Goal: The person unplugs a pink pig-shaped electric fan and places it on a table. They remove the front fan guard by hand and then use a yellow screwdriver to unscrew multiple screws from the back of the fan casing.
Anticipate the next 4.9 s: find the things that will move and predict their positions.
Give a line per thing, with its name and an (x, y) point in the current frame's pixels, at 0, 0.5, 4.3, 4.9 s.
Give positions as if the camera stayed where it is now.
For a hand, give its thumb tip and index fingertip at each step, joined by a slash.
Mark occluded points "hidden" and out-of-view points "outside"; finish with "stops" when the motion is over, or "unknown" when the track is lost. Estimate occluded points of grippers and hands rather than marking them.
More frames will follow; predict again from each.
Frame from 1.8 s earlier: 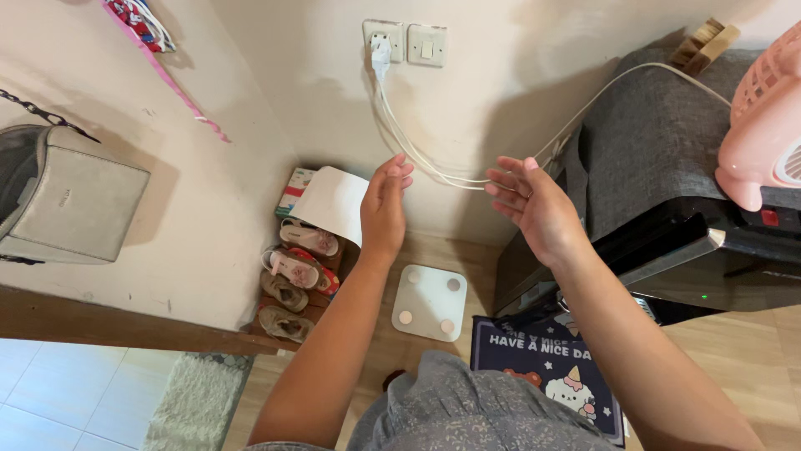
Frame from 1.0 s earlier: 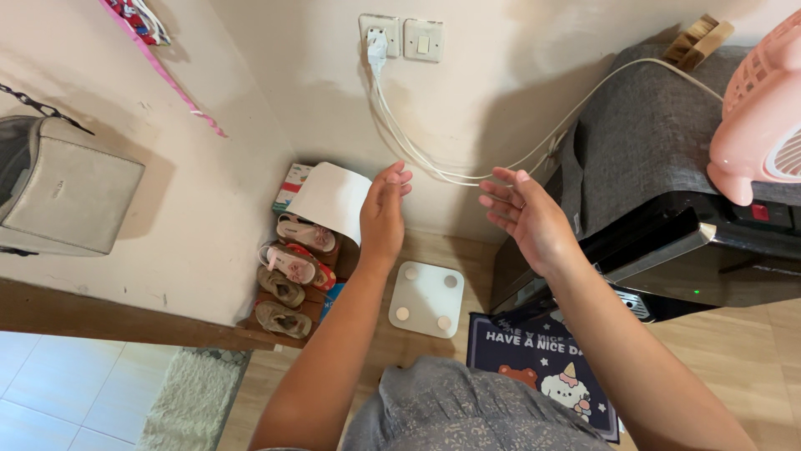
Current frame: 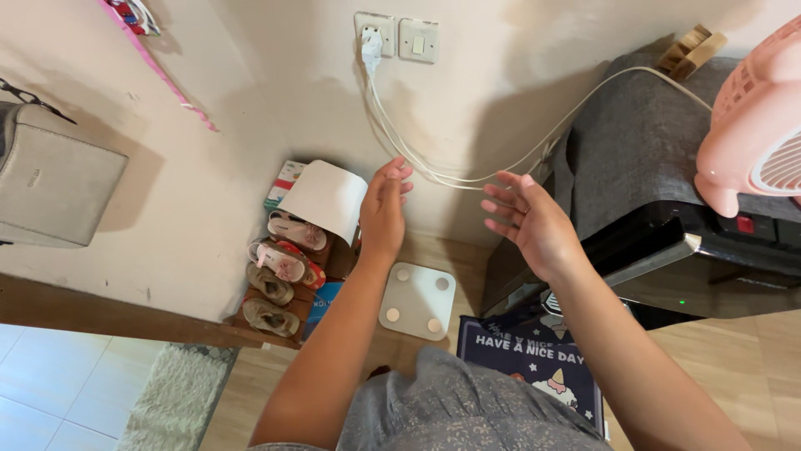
pink pig-shaped fan: (756, 119) (756, 119) hidden outside
white round fan guard: (780, 165) hidden hidden outside
white fan power cord: (548, 138) (548, 138) (777, 366) outside
left hand: (392, 174)/(402, 161) (409, 153)/(418, 144) (694, 336)/(680, 413) outside
right hand: (528, 177)/(497, 177) (540, 159)/(509, 160) unknown

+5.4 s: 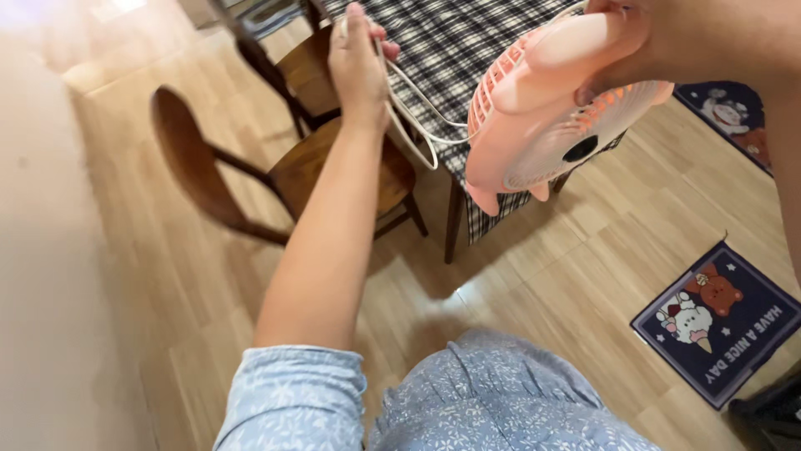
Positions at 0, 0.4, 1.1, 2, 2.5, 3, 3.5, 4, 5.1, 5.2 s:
pink pig-shaped fan: (557, 110) (596, 97) (577, 85) (624, 19) (624, 19) outside outside outside outside outside
white round fan guard: (576, 142) (624, 112) (589, 90) (667, 9) (667, 9) outside outside outside outside outside
black round fan cap: (581, 148) (613, 130) (575, 122) (599, 70) (599, 70) (615, 14) outside outside (658, 15) (660, 12)
yellow screwdriver: (505, 64) (505, 64) (505, 64) (505, 64) (610, 73) (718, 82) (683, 89) (722, 65) stops
white fan power cord: (411, 113) (446, 104) (469, 137) (547, 206) stops
left hand: (349, 9)/(373, 33) (421, 9)/(439, 34) (476, 61)/(485, 58) (465, 61)/(451, 30) outside outside outside outside (606, 13)/outside (607, 14)/outside
right hand: (587, 94)/(602, 51) (617, 72)/(631, 6) (558, 79)/(575, 24) (656, 209)/(675, 183) (681, 162)/(721, 139) (716, 163)/(758, 152) (697, 154)/(718, 146) (685, 93)/(698, 85) (657, 19)/(663, 24) (653, 23)/(666, 19)

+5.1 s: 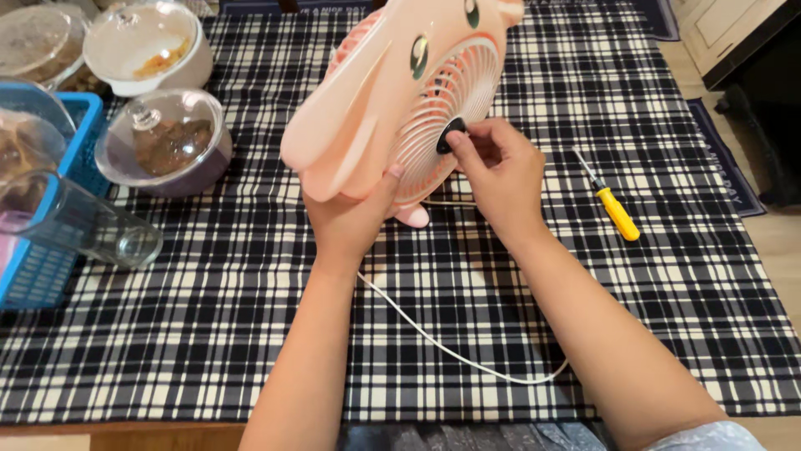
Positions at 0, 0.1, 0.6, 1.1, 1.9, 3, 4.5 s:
pink pig-shaped fan: (403, 106) (403, 108) (415, 105) (415, 98) (413, 102) (421, 91) (412, 96)
black round fan cap: (451, 135) (452, 134) (462, 132) (459, 138) (433, 264) (576, 109) (582, 115)
left hand: (397, 168)/(369, 137) (399, 168)/(372, 139) (406, 167)/(379, 132) (407, 169)/(370, 127) (409, 172)/(359, 120) (408, 164)/(386, 134) (372, 167)/(330, 139)
right hand: (452, 136)/(460, 134) (451, 144)/(462, 133) (463, 134)/(472, 138) (463, 135)/(473, 129) (460, 168)/(488, 132) (596, 114)/(587, 98) (450, 129)/(490, 78)

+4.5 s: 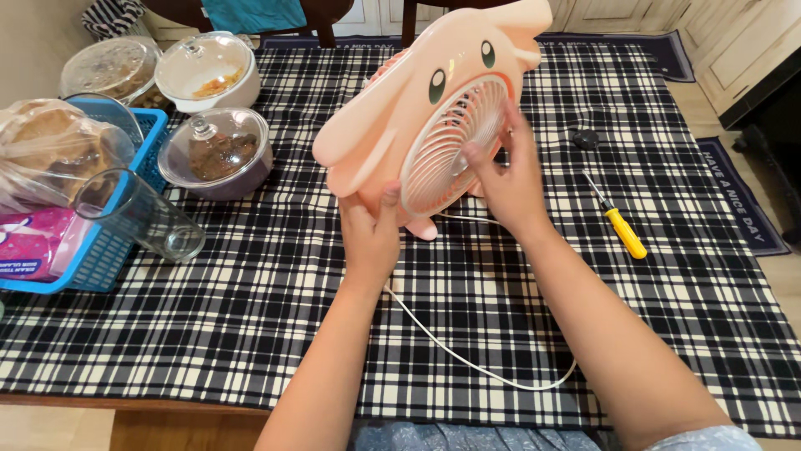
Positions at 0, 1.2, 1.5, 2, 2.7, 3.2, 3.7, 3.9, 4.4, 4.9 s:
white round fan guard: (456, 148) (460, 137) (451, 142) (468, 144) (469, 149) (524, 154) (601, 148) (568, 133) stops
left hand: (394, 185)/(358, 159) (413, 207)/(369, 170) (399, 203)/(344, 162) (444, 225)/(409, 177) (426, 209)/(400, 176) (462, 220)/(463, 192) (497, 242)/(492, 215) (456, 228)/(451, 208) (404, 210)/(350, 178) (404, 208)/(363, 173)
right hand: (466, 152)/(504, 108) (427, 169)/(483, 107) (446, 164)/(489, 94) (468, 151)/(496, 83) (462, 147)/(484, 87) (523, 119)/(521, 109) (646, 136)/(653, 131) (602, 144)/(621, 132) (562, 155)/(562, 144) (571, 83)/(548, 62)

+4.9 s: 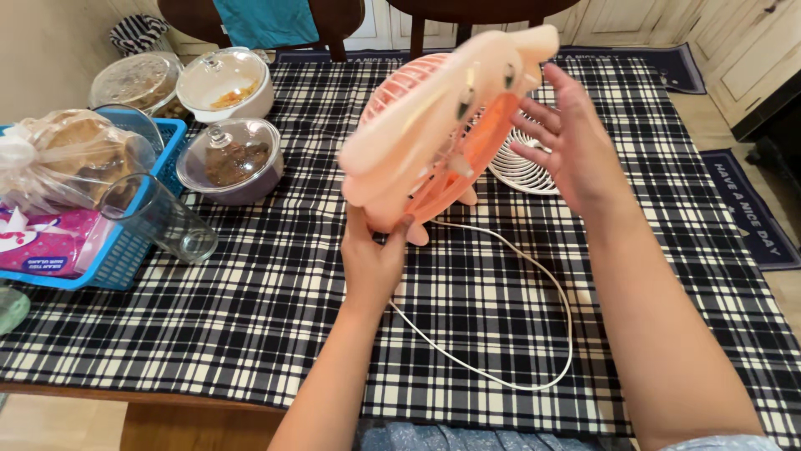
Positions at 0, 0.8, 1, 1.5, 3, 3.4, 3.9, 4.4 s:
pink pig-shaped fan: (436, 135) (505, 174) (506, 180) (513, 186) (505, 228) (496, 234) (470, 233) (452, 234)
yellow screwdriver: (614, 231) (614, 231) (614, 231) (614, 231) (614, 231) (614, 231) (637, 217) (596, 181)
white fan power cord: (511, 386) (511, 386) (325, 280) (206, 214) (276, 231) stops
left hand: (407, 216)/(367, 182) (377, 218)/(323, 177) (347, 206)/(330, 194) (179, 180)/(190, 160) (455, 192)/(447, 167) (440, 193)/(434, 174) (393, 176)/(393, 166) (463, 206)/(424, 153)
right hand: (567, 91)/(547, 72) (598, 149)/(572, 119) (603, 153)/(577, 125) (608, 160)/(583, 130) (576, 201)/(561, 210) (567, 225)/(565, 220) (642, 246)/(653, 230) (627, 230)/(645, 186)

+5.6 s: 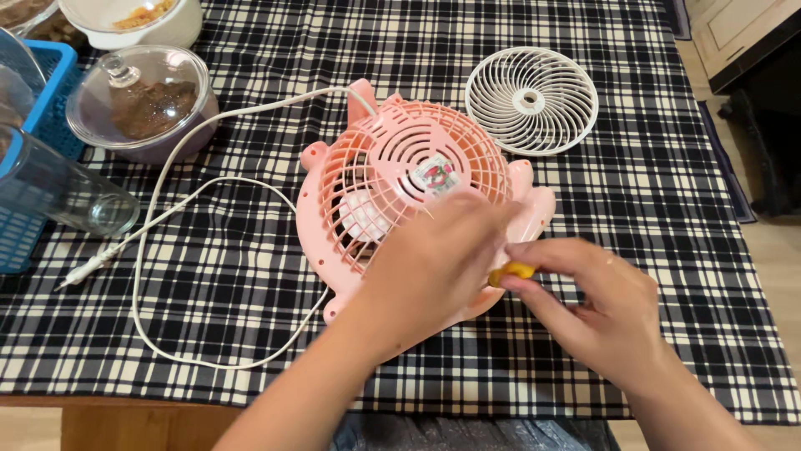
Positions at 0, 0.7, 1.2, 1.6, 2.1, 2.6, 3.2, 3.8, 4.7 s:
pink pig-shaped fan: (407, 207) (408, 203) (412, 200) (414, 201) (421, 200) (424, 203) (421, 203) (416, 201) (425, 201)
yellow screwdriver: (511, 272) (519, 250) (519, 241) (518, 250) (539, 244) (521, 249) (531, 248) (528, 249) (541, 242)
left hand: (487, 251)/(501, 204) (516, 272)/(503, 245) (516, 255)/(495, 240) (522, 267)/(507, 245) (529, 263)/(512, 244) (530, 267)/(506, 243) (530, 266)/(511, 232) (515, 269)/(512, 224) (513, 266)/(512, 241)
right hand: (512, 283)/(521, 250) (519, 260)/(537, 221) (524, 246)/(536, 215) (522, 264)/(532, 223) (538, 254)/(558, 220) (533, 259)/(547, 219) (537, 244)/(544, 213) (532, 261)/(525, 217) (533, 249)/(538, 204)

